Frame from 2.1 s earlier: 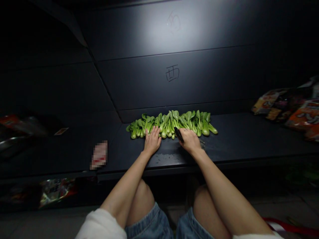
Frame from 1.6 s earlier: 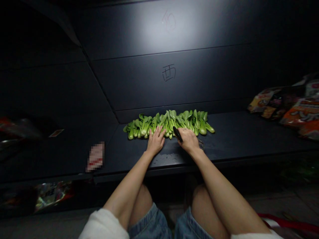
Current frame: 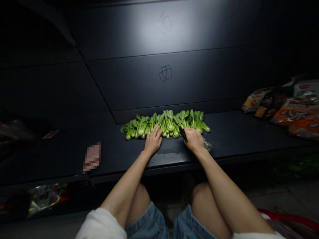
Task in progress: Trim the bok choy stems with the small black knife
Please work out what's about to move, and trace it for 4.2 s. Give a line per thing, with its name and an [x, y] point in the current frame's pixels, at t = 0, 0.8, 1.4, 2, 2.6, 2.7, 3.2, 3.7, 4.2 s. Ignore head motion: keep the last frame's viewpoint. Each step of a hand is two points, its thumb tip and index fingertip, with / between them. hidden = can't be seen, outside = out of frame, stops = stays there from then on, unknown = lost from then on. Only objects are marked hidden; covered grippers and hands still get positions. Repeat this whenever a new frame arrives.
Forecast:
clear spray bottle with black nozzle: [184, 136] [186, 136] [186, 136] [192, 136] [196, 135] [197, 135] [199, 136] [199, 136] [189, 137]
right hand: [185, 137]/[183, 132] [187, 138]/[187, 132] [190, 138]/[189, 133] [193, 137]/[193, 132] [199, 138]/[198, 133] [200, 137]/[200, 133] [203, 137]/[202, 133] [202, 137]/[201, 133] [191, 139]/[190, 133]

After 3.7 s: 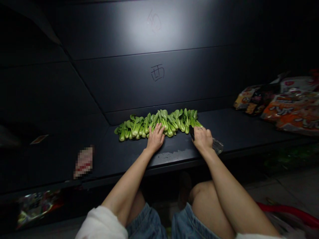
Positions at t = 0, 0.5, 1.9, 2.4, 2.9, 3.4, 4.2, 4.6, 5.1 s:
clear spray bottle with black nozzle: [192, 134] [183, 136] [169, 134] [172, 133] [168, 133] [162, 137] [156, 138] [152, 137] [148, 140]
left hand: [163, 135]/[165, 127] [161, 135]/[163, 127] [153, 136]/[155, 128] [151, 135]/[152, 127] [146, 136]/[147, 128] [144, 139]/[145, 131] [139, 137]/[136, 129] [133, 138]/[130, 131] [133, 139]/[131, 132]
right hand: [195, 136]/[195, 131] [185, 138]/[184, 132] [168, 134]/[167, 130] [164, 127]/[164, 127] [160, 128]/[161, 131] [159, 135]/[157, 132] [157, 139]/[155, 135] [153, 139]/[151, 135] [149, 141]/[147, 137]

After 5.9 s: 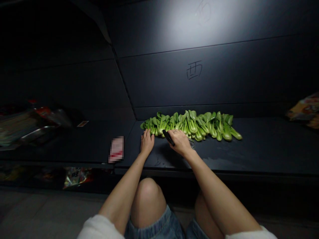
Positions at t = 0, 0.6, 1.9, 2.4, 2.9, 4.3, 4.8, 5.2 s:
clear spray bottle with black nozzle: [169, 139] [165, 140] [158, 143] [161, 141] [166, 140] [178, 137] [184, 135] [184, 137]
left hand: [152, 135]/[150, 129] [150, 135]/[149, 130] [145, 138]/[148, 131] [145, 137]/[148, 131] [147, 137]/[149, 130] [162, 135]/[162, 127] stops
right hand: [170, 140]/[168, 135] [163, 140]/[164, 137] [160, 147]/[159, 140] [162, 143]/[161, 138] [165, 140]/[164, 136] [177, 137]/[177, 133] [181, 134]/[182, 131] [182, 136]/[182, 133]

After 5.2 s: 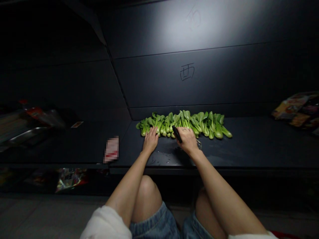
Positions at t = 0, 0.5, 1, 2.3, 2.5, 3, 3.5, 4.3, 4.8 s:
clear spray bottle with black nozzle: [178, 135] [183, 136] [186, 135] [192, 135] [193, 135] [200, 135] [205, 135] [217, 135] [207, 137]
left hand: [157, 135]/[157, 127] [158, 135]/[158, 127] [167, 134]/[168, 126] [168, 135]/[169, 127] [167, 135]/[169, 127] [168, 135]/[171, 128] [174, 134]/[177, 127] [177, 134]/[179, 127] [172, 133]/[174, 126]
right hand: [176, 134]/[176, 132] [182, 135]/[181, 132] [185, 136]/[182, 129] [189, 133]/[188, 129] [190, 133]/[191, 131] [196, 133]/[198, 132] [202, 132]/[204, 132] [215, 132]/[216, 131] [205, 136]/[206, 134]

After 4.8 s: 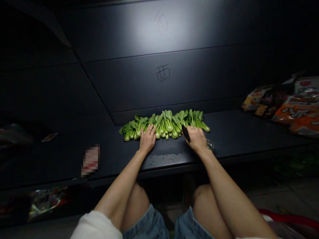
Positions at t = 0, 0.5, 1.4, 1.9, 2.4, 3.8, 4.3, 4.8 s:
clear spray bottle with black nozzle: [187, 135] [172, 139] [155, 141] [152, 143] [144, 143] [136, 145] [153, 142] [160, 140]
left hand: [155, 135]/[157, 128] [146, 137]/[147, 129] [137, 138]/[135, 131] [137, 138]/[135, 132] [130, 139]/[129, 133] [127, 142]/[127, 134] [130, 141]/[129, 133] [133, 140]/[133, 132]
right hand: [185, 134]/[186, 131] [174, 140]/[171, 135] [156, 142]/[155, 138] [155, 144]/[153, 140] [148, 143]/[146, 139] [139, 147]/[137, 143] [157, 141]/[155, 139] [163, 140]/[161, 137]

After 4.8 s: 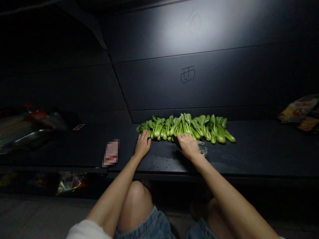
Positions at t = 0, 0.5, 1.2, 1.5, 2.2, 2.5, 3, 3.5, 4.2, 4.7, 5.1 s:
clear spray bottle with black nozzle: [177, 143] [185, 142] [192, 140] [197, 139] [207, 139] [211, 139] [218, 139] [224, 138] [197, 139] [188, 141] [181, 142]
left hand: [149, 139]/[150, 131] [167, 136]/[169, 129] [172, 137]/[174, 129] unknown
right hand: [181, 144]/[179, 140] [190, 141]/[187, 139] [194, 141]/[192, 137] [198, 140]/[197, 135] [208, 140]/[206, 136] [214, 142]/[212, 137] [221, 142]/[220, 137] [226, 140]/[226, 137] [199, 140]/[197, 136] [190, 143]/[189, 138] [185, 144]/[183, 139]

